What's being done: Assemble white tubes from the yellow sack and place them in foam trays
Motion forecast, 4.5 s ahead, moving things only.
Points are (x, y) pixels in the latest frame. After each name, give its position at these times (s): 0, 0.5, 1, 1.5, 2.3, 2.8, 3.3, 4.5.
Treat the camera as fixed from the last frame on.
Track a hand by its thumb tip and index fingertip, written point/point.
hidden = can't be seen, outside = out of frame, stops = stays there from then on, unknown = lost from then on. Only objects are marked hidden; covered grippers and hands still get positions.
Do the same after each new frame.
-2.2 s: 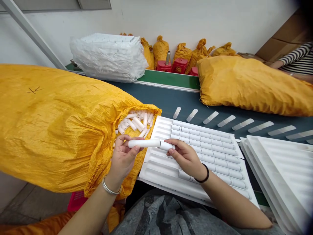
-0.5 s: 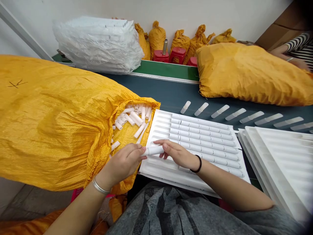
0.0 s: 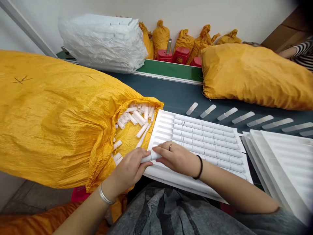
white plastic tube: (146, 158) (177, 101) (226, 107) stops
white printed tube cap: (156, 155) (173, 107) (219, 113) stops
white plastic tube: hidden (119, 141) (115, 138) (150, 147) (159, 152) (151, 151) (152, 135) (197, 104)
white printed tube cap: (179, 122) (180, 118) (182, 113) (175, 144) (172, 149) (164, 147) (161, 132) (200, 112)
left hand: (149, 162)/(149, 150) (119, 143)/(118, 141) (119, 142)/(117, 138) (148, 149)/(144, 142) (152, 158)/(157, 151) (149, 157)/(152, 147) (150, 146)/(147, 128) (150, 142)/(144, 133)
right hand: (158, 157)/(154, 149) (175, 109)/(177, 108) (182, 118)/(180, 112) (175, 147)/(169, 139) (169, 141)/(171, 152) (164, 149)/(159, 145) (164, 132)/(162, 128) (173, 144)/(166, 134)

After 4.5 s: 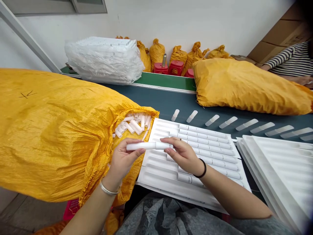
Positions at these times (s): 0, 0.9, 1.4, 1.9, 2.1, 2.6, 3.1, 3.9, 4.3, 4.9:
white plastic tube: (141, 146) (146, 136) (168, 110) (172, 112) stops
white printed tube cap: (163, 146) (156, 135) (166, 116) (170, 118) stops
white plastic tube: hidden hidden (135, 150) (143, 142) (150, 149) (147, 153) (144, 157) (166, 110) (178, 111) (178, 111)
white printed tube cap: hidden hidden hidden (167, 139) (165, 146) (167, 146) (158, 154) (164, 116) (168, 117) (168, 117)
white plastic tube: hidden hidden hidden hidden hidden hidden hidden (121, 172) (131, 146) (141, 145)
white printed tube cap: hidden hidden hidden hidden hidden hidden hidden hidden (176, 136) (164, 145)
left hand: (145, 150)/(139, 142) (142, 152)/(141, 138) (136, 153)/(135, 151) (147, 151)/(140, 138) (148, 153)/(138, 141) (147, 155)/(144, 151) (149, 164)/(152, 153) (119, 165)/(117, 166) (131, 153)/(129, 145) (135, 145)/(128, 142)
right hand: (166, 151)/(160, 142) (160, 135)/(159, 131) (169, 119)/(171, 119) (170, 142)/(167, 137) (168, 150)/(163, 142) (173, 150)/(165, 142) (164, 156)/(158, 150) (166, 115)/(166, 114) (177, 137)/(177, 139) (169, 150)/(163, 142)

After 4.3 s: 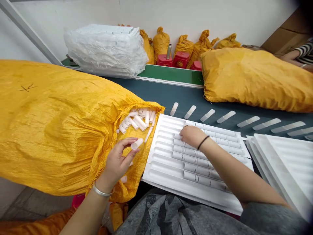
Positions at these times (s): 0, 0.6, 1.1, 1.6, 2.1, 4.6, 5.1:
white plastic tube: (136, 144) (149, 144) (155, 156) (151, 156) (170, 104) (204, 109) (204, 109)
white printed tube cap: (181, 133) (173, 144) (173, 149) (164, 152) (168, 110) (198, 116) (198, 116)
white plastic tube: hidden hidden hidden hidden hidden (248, 171) outside
white printed tube cap: hidden hidden hidden hidden hidden (264, 175) outside
left hand: (136, 151)/(134, 142) (141, 142)/(133, 139) (157, 157)/(155, 152) (156, 160)/(154, 149) (126, 165)/(124, 165) unknown
right hand: (183, 134)/(183, 136) (177, 149)/(171, 140) (177, 152)/(169, 144) (165, 155)/(159, 149) (167, 111)/(169, 110) (284, 177)/(277, 172) outside

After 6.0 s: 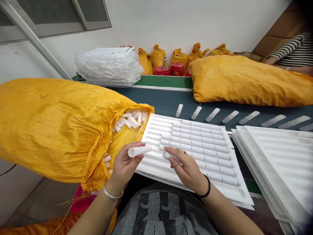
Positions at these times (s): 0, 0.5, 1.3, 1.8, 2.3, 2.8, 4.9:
white plastic tube: (139, 151) (166, 163) (302, 187) outside hidden hidden hidden
white printed tube cap: (170, 156) (178, 163) (177, 173) outside hidden hidden hidden
white plastic tube: hidden hidden hidden hidden hidden (128, 117) (202, 168)
left hand: (141, 154)/(139, 145) (171, 166)/(169, 164) unknown
right hand: (171, 160)/(167, 151) (190, 168)/(182, 159) (189, 181)/(184, 170) outside (257, 171)/(251, 161) (239, 184)/(234, 180) (213, 181)/(213, 178)

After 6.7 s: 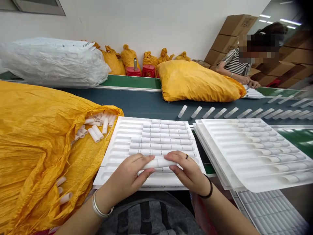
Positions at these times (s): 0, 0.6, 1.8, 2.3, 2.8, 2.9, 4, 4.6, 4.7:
white printed tube cap: (167, 162) (156, 163) hidden hidden hidden hidden hidden hidden hidden
white plastic tube: hidden hidden (114, 133) (133, 146) (140, 150) (140, 152) hidden hidden hidden
white printed tube cap: hidden hidden (153, 118) (147, 143) (151, 148) (152, 150) hidden hidden hidden
white plastic tube: hidden hidden hidden hidden hidden hidden (99, 131) (96, 125) (89, 124)
white printed tube cap: hidden hidden hidden hidden hidden hidden hidden (149, 114) (130, 115)
left hand: (150, 170)/(156, 157) (146, 170)/(153, 152) (121, 135)/(120, 129) (136, 153)/(141, 139) (138, 158)/(146, 141) (142, 160)/(146, 137) (95, 130)/(101, 127) (108, 131)/(110, 125) (110, 133)/(111, 125)
right hand: (173, 166)/(166, 158) (157, 169)/(151, 156) (154, 122)/(153, 119) (153, 146)/(144, 139) (153, 152)/(147, 143) (154, 158)/(149, 142) unknown

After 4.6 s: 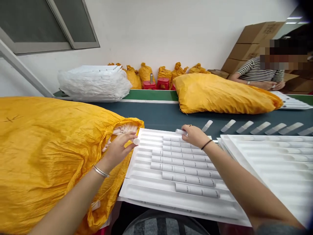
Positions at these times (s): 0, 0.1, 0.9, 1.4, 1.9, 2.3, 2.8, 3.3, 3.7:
white plastic tube: (135, 141) (137, 142) (153, 159) (157, 160) (195, 123) (203, 123) stops
white printed tube cap: (181, 132) (173, 137) (169, 157) (168, 159) (191, 128) (199, 128) stops
white plastic tube: hidden hidden (121, 153) (121, 153) (124, 150) (139, 144) (156, 147) (158, 159) (181, 161)
white printed tube cap: hidden hidden hidden hidden hidden (193, 136) (178, 149) (173, 157) (190, 162)
left hand: (135, 143)/(136, 137) (139, 146)/(140, 139) (155, 163)/(154, 156) (160, 167)/(158, 154) (123, 151)/(121, 151) (138, 146)/(138, 141) (158, 151)/(151, 146) (163, 165)/(162, 155) (152, 158)/(151, 142)
right hand: (184, 136)/(182, 132) (178, 140)/(174, 135) (174, 155)/(168, 150) (167, 167)/(161, 156) (191, 128)/(195, 127) (196, 137)/(195, 136) (179, 155)/(174, 146) (176, 158)/(169, 153) (202, 162)/(195, 160)

